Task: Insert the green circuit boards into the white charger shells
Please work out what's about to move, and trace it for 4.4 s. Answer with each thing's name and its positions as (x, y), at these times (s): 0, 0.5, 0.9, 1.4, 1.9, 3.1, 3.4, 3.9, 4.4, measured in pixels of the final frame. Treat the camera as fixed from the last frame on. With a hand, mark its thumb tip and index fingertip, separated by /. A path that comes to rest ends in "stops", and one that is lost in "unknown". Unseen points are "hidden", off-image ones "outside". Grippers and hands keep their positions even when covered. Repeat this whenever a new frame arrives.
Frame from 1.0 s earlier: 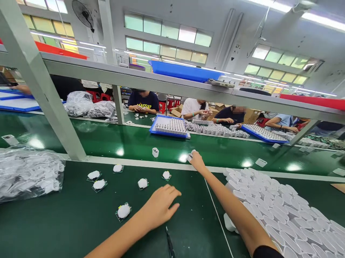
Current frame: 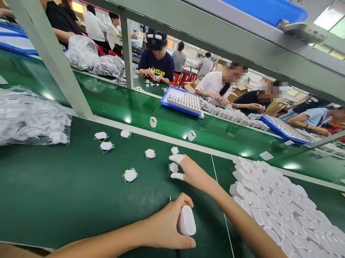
white charger shell: (186, 221) (178, 205) (182, 200) (180, 207) (180, 206) (181, 205) (176, 202) (177, 211) (176, 212)
green circuit board: (174, 168) (201, 176) (201, 195) (199, 197) (196, 197) (190, 196) (184, 193) (184, 199) (184, 201)
left hand: (192, 248)/(191, 211) (184, 213)/(184, 192) (185, 200)/(193, 181) (186, 206)/(192, 184) (188, 206)/(194, 184) (189, 201)/(194, 189) (190, 203)/(181, 186) (184, 205)/(181, 191) (186, 203)/(180, 195)
right hand: (174, 175)/(169, 161) (203, 177)/(199, 166) (203, 211)/(200, 192) (199, 215)/(198, 199) (190, 213)/(194, 196) (183, 207)/(182, 182) (182, 209)/(189, 184) (185, 209)/(186, 192) (186, 209)/(186, 201)

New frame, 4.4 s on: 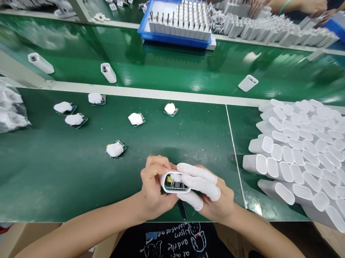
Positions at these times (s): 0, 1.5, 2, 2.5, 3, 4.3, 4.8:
white charger shell: (176, 182) (173, 163) (172, 163) (176, 171) (177, 174) (182, 182) (178, 179)
green circuit board: (175, 183) (174, 165) (173, 163) (177, 171) (178, 174) (183, 183) (178, 180)
black tweezers: (182, 209) (196, 168) (197, 168) (199, 175) (200, 176) hidden hidden
left hand: (184, 177)/(170, 175) (166, 154)/(173, 155) (172, 161)/(174, 160) (174, 170)/(178, 170) (176, 171)/(179, 171) (188, 184)/(180, 168) (186, 180)/(177, 163)
right hand: (181, 190)/(179, 182) (195, 165)/(191, 165) (194, 163)/(190, 163) (193, 170)/(189, 169) (193, 171)/(190, 171) (179, 188)/(178, 176) (178, 185)/(186, 174)

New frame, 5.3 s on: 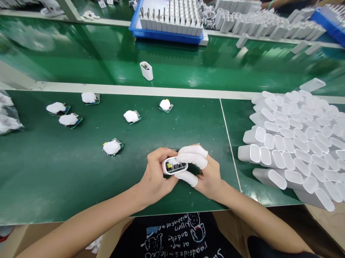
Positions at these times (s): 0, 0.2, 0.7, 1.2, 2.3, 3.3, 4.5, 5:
white charger shell: (175, 166) (179, 164) (173, 167) (247, 146) (176, 150) (190, 71) (148, 64) (148, 64)
white charger shell: (249, 153) (249, 153) (249, 153) (249, 153) (249, 153) (249, 153) (178, 158) (174, 165)
green circuit board: (175, 166) (180, 165) (171, 167) hidden hidden (191, 66) (147, 58) (147, 58)
green circuit board: (165, 105) (165, 105) (165, 105) (165, 105) (165, 105) (165, 105) (165, 105) (178, 130)
left hand: (180, 167)/(172, 153) (179, 167)/(174, 150) (180, 169)/(177, 142) (178, 161)/(185, 159) (169, 170)/(163, 150) (164, 149)/(176, 146) (179, 167)/(178, 163) (170, 184)/(171, 154)
right hand: (176, 168)/(177, 161) (178, 168)/(176, 160) (175, 166)/(167, 167) (226, 133)/(212, 130) (193, 139)/(188, 132) (180, 74)/(183, 68) (153, 115)/(160, 107) (173, 135)/(166, 115)

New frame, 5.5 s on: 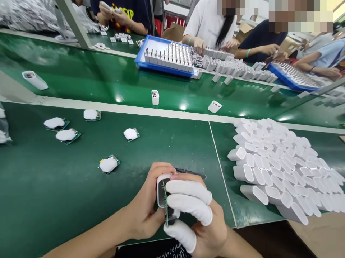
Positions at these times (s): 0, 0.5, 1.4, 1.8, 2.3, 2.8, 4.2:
white charger shell: (164, 191) (166, 190) (170, 194) (167, 190) (164, 190) (171, 190) (168, 187)
green circuit board: (169, 203) (169, 203) (169, 197) (167, 191) (165, 191) (172, 191) (168, 187)
black tweezers: (190, 173) (190, 173) (190, 173) (190, 173) (190, 173) (190, 173) (202, 196)
left hand: (171, 214)/(175, 174) (175, 217)/(178, 174) (174, 204)/(178, 180) (178, 192)/(167, 175) (171, 188)/(165, 176) (178, 191)/(175, 181) (172, 181)/(170, 178)
right hand: (164, 229)/(165, 201) (162, 225)/(168, 197) (162, 212)/(170, 168) (169, 206)/(180, 178) (171, 200)/(171, 186) (186, 192)/(195, 162) (204, 198)/(202, 189)

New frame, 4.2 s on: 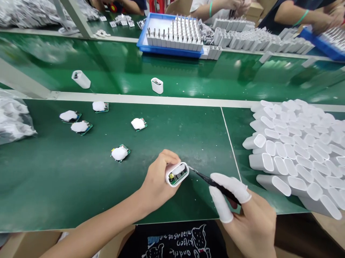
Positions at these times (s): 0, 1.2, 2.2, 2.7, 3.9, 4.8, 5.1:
white charger shell: (177, 174) (186, 192) (185, 185) (183, 182) (202, 167) (181, 86) (193, 66)
white charger shell: (254, 142) (254, 142) (254, 142) (254, 142) (254, 142) (254, 142) (237, 146)
green circuit board: (177, 175) (187, 192) (186, 186) (184, 183) hidden (183, 82) (192, 65)
black tweezers: (215, 185) (221, 198) (205, 179) stops
left hand: (181, 169)/(179, 166) (187, 197)/(187, 188) (192, 193)/(184, 174) (190, 185)/(183, 166) (195, 191)/(185, 159) (179, 164)/(181, 168) (177, 170)/(191, 166)
right hand: (217, 186)/(214, 178) (218, 195)/(211, 190) (187, 193)/(180, 179) (186, 184)/(185, 179) (204, 154)/(197, 152) (183, 90)/(188, 86) (188, 80)/(192, 74)

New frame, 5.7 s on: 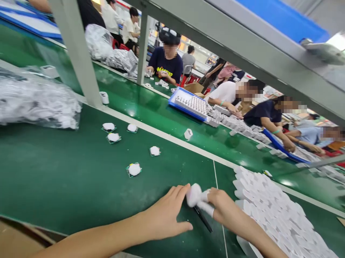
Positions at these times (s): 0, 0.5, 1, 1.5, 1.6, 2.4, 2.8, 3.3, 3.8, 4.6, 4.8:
white charger shell: (194, 195) (181, 203) (196, 202) (209, 217) (210, 217) (216, 198) (213, 200) (210, 196) (209, 197) (214, 206) (216, 208)
green circuit board: (155, 151) (156, 152) (212, 219) (208, 199) (208, 203) (202, 220) (201, 216) (187, 206) (188, 202) (190, 210) (191, 212)
left hand: (189, 224)/(191, 189) (188, 219)/(189, 194) (189, 215)/(195, 189) (196, 242)/(207, 218) (196, 238)/(206, 213) (191, 221)/(201, 199) (187, 216)/(197, 197) (187, 206)/(193, 190) (189, 201)/(192, 190) (185, 205)/(194, 202) (186, 207)/(195, 203)
right hand: (203, 200)/(207, 211) (149, 155)/(150, 153) (226, 239)/(222, 207) (218, 210)/(219, 191) (218, 216)/(218, 195) (201, 246)/(203, 213) (198, 234)/(201, 210) (193, 220)/(207, 185) (194, 207)/(196, 193) (199, 206)/(191, 206) (201, 209)/(192, 207)

